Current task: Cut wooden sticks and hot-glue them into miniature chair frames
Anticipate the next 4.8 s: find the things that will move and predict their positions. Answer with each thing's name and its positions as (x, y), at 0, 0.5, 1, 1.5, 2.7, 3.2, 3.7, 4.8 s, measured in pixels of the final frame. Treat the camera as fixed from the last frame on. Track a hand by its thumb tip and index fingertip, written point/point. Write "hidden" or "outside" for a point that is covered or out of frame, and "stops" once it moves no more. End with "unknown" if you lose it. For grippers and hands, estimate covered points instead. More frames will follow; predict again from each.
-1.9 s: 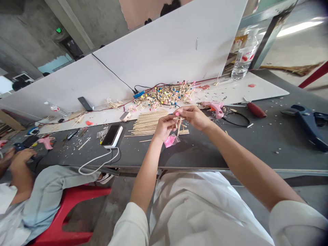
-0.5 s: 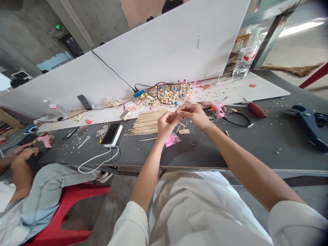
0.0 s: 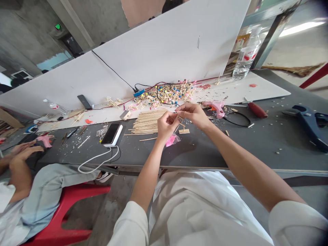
small wooden stick frame with pink clay: (180, 123) (180, 123) (180, 123) (176, 119) (198, 121) (197, 135) (192, 136) (192, 136)
plastic bag of pink clay: (172, 140) (172, 140) (172, 140) (172, 140) (172, 140) (176, 139) (172, 134) (174, 119)
left hand: (183, 118)/(177, 119) (182, 117)/(177, 119) (182, 117)/(177, 118) (175, 113)/(172, 113) (177, 122)/(179, 124) (181, 141)/(178, 132) (174, 137)/(173, 126) (181, 119)/(180, 108)
right hand: (177, 113)/(177, 112) (176, 113)/(177, 112) (177, 113)/(177, 112) (178, 111)/(179, 112) (193, 115)/(199, 117) (193, 133)/(198, 132) (189, 123)/(195, 124) (181, 118)/(181, 117)

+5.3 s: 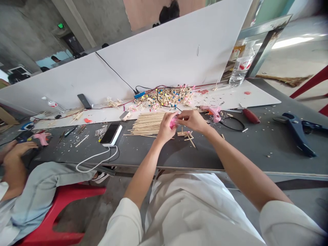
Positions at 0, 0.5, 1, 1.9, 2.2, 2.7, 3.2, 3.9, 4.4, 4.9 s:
plastic bag of pink clay: (173, 122) (172, 122) (172, 126) (171, 129) (171, 127) (170, 127) (171, 125) (174, 129) (168, 139) (168, 139)
small piece of pink clay: hidden hidden hidden hidden hidden hidden (183, 110) (181, 109) (181, 111) (169, 117)
left hand: (176, 123)/(179, 113) (181, 125)/(177, 111) (180, 131)/(180, 116) (179, 132)/(181, 122) (179, 130)/(181, 120) (178, 129)/(180, 119) (179, 128)/(181, 117) (179, 121)/(174, 130) (178, 128)/(176, 132) (163, 109)/(172, 112)
right hand: (176, 121)/(177, 122) (178, 121)/(175, 120) (175, 125)/(172, 125) (175, 126)/(172, 127) (175, 123)/(171, 123) (176, 122)/(171, 124) (180, 109)/(181, 114) (181, 109)/(181, 111) (180, 109)/(182, 115) (172, 118)/(170, 117)

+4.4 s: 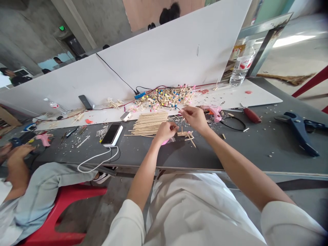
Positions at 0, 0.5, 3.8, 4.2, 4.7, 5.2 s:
small piece of pink clay: (181, 111) (169, 117) hidden hidden hidden hidden
left hand: (179, 128)/(177, 132) (164, 109)/(172, 112) (157, 112)/(160, 103) (163, 105)/(171, 99) (165, 106)/(171, 101) unknown
right hand: (180, 109)/(182, 115) (172, 118)/(170, 117) (156, 126)/(154, 107) (164, 115)/(162, 99) (162, 117)/(159, 101) (161, 119)/(158, 105)

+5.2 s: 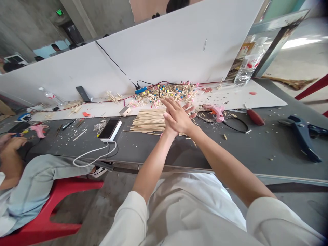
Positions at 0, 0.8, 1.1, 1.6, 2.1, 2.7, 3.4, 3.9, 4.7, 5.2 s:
small wooden stick frame with pink clay: (192, 140) (192, 140) (192, 140) (192, 140) (192, 140) (193, 137) (199, 129) (196, 130) (186, 121) (186, 119)
small piece of pink clay: hidden (174, 117) (171, 117) (174, 105) (201, 110) hidden hidden hidden (199, 113) (195, 116)
small flat wooden base: (183, 133) (183, 133) (183, 133) (183, 133) (183, 133) (178, 127) stops
right hand: (163, 116)/(160, 100) (171, 106)/(168, 106) (174, 116)/(171, 115) (176, 107)/(174, 107) (198, 110)/(200, 116) (185, 124)/(191, 128) (198, 114)/(197, 117) (198, 116)/(197, 116) (197, 113)/(198, 117) (193, 117)/(193, 116)

